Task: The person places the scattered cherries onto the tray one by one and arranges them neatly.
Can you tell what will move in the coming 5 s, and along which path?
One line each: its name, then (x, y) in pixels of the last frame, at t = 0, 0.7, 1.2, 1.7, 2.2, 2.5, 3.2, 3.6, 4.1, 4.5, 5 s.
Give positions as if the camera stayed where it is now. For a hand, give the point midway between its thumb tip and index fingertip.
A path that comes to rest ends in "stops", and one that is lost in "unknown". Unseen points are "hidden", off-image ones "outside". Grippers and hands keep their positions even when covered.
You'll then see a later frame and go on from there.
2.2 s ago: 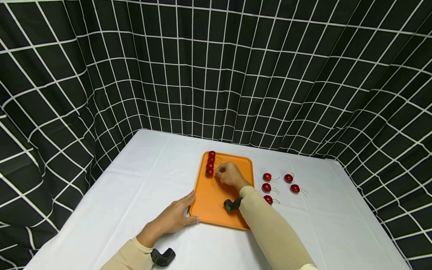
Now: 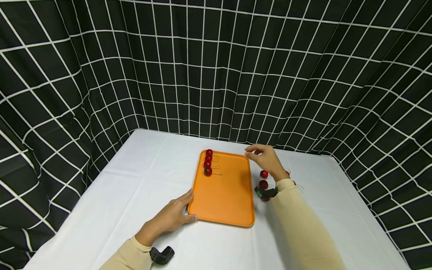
red cherry: (291, 184) (291, 184) (291, 184) (291, 184) (292, 182) (296, 177) (283, 148) (253, 149) (230, 153) (216, 161) (207, 175)
right hand: (250, 153) (303, 155) (306, 173) (301, 183) (302, 184) (305, 177) (294, 151) (264, 150) (240, 155) (226, 164) (217, 176)

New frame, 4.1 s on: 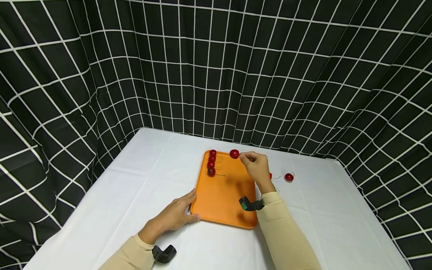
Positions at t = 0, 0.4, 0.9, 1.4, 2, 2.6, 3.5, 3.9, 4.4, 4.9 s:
red cherry: (234, 154) (220, 162) (211, 176) (210, 179) stops
right hand: (244, 156) (230, 164) (220, 176) (219, 179) (219, 179) (221, 177) (279, 145) (300, 155) (299, 174) (297, 178)

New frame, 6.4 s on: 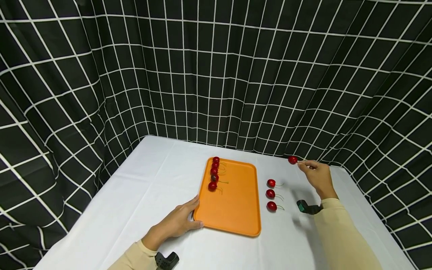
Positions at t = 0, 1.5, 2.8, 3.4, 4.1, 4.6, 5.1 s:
red cherry: (293, 160) (238, 166) (211, 192) (211, 194) (209, 197) (210, 197) (211, 193)
right hand: (304, 163) (249, 169) (221, 192) (221, 193) (219, 197) (220, 200) (220, 196)

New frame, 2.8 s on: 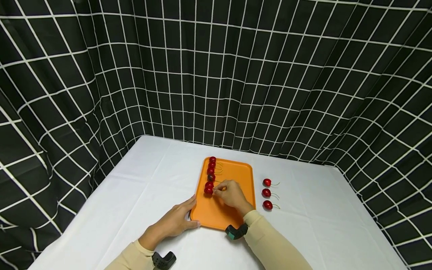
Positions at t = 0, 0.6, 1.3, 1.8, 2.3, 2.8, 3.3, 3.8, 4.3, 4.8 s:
right hand: (218, 191) (218, 193) (216, 196) (217, 199) (217, 195) (217, 197) (218, 198) (226, 185) (266, 160) (284, 170)

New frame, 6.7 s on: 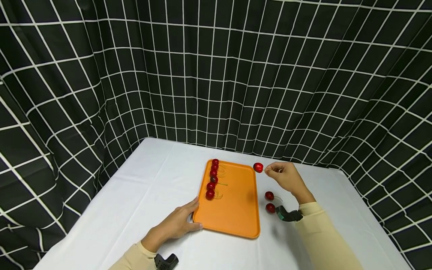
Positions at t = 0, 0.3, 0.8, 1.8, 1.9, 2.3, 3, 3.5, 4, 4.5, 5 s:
bright red cherry: (258, 167) (243, 173) (221, 183) (209, 202) stops
right hand: (270, 172) (255, 177) (233, 187) (221, 204) (221, 204) (220, 204) (223, 201) (247, 185) (279, 186) (285, 200) (281, 208)

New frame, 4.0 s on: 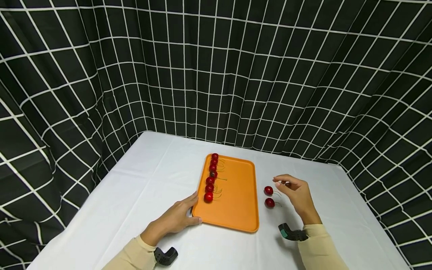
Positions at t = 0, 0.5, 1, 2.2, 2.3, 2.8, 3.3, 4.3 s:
red cherry: (269, 202) (269, 202) (270, 202) (272, 188) (273, 185) (263, 176) (233, 181) (207, 206)
right hand: (279, 182) (284, 196) (280, 203) (285, 193) (285, 190) (276, 182) (248, 187) (220, 207)

